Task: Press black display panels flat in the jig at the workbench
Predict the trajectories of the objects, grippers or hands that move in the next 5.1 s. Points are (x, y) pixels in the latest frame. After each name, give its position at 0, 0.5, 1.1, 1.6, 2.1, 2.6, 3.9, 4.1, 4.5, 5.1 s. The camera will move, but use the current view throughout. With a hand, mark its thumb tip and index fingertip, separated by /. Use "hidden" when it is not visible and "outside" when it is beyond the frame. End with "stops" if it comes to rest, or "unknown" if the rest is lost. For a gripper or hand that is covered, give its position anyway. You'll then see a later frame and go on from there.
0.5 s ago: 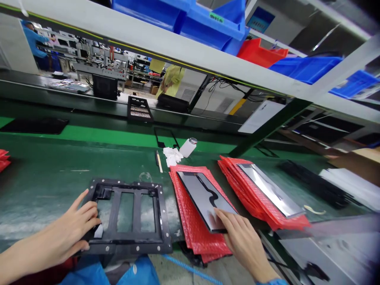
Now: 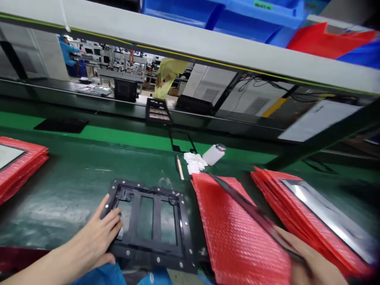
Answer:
black display panel with silver back: hidden hidden (154, 205) (153, 203) (153, 201) (155, 201) (143, 211) (141, 210) stops
black jig frame: (147, 224) (148, 210) (149, 208) (148, 205) (147, 202) (148, 205) (145, 211) (144, 209) (145, 206) (143, 209)
left hand: (120, 265)/(124, 221) (131, 236)/(130, 207) (121, 208)/(126, 181) (123, 207)/(127, 180) (123, 209)/(127, 182) (120, 192)/(127, 180) (114, 208)/(121, 187) (113, 202)/(122, 187) (110, 202)/(121, 187) (108, 200)/(119, 187)

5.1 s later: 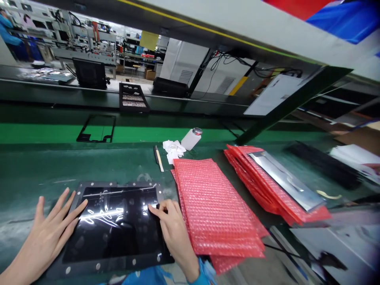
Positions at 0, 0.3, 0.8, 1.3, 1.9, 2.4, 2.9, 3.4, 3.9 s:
black display panel with silver back: (114, 222) (116, 221) (115, 221) (115, 219) (125, 222) (121, 225) (120, 222) (118, 221) (116, 219)
black jig frame: (114, 227) (114, 227) (114, 226) (113, 228) (121, 230) (118, 239) stops
left hand: (74, 221)/(86, 200) (74, 221)/(85, 200) (74, 219)/(86, 199) (76, 220)/(85, 199) (73, 254)/(86, 199) (84, 230)/(81, 201) (79, 223)/(81, 202) (79, 219)/(82, 203) (79, 210)/(82, 193)
right hand: (164, 214)/(149, 204) (170, 238)/(169, 210) (160, 243)/(165, 198) (161, 227)/(164, 205) (159, 228)/(165, 204) (133, 191)/(122, 181) (140, 184)/(130, 173) (164, 190)/(154, 186) (162, 187)/(154, 181)

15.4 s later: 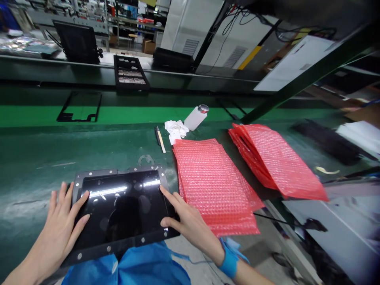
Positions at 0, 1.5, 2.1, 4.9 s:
black display panel with silver back: (122, 208) (121, 218) (124, 213) (305, 161)
red bubble wrap sheet: (211, 180) (211, 180) (211, 180) (214, 194)
left hand: (86, 215)/(90, 191) (76, 244)/(83, 204) (85, 224)/(75, 203) unknown
right hand: (162, 217)/(161, 185) (140, 184)/(133, 170) (133, 174)/(117, 164) (259, 200)/(251, 188)

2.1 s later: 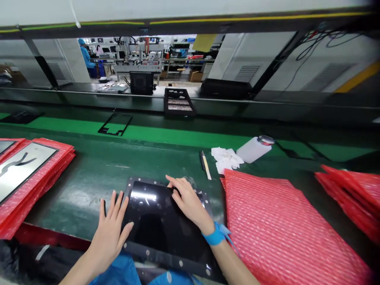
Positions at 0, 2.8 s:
black display panel with silver back: (166, 222) outside
red bubble wrap sheet: (282, 230) (285, 250)
right hand: (176, 190)/(164, 176) outside/(373, 277)

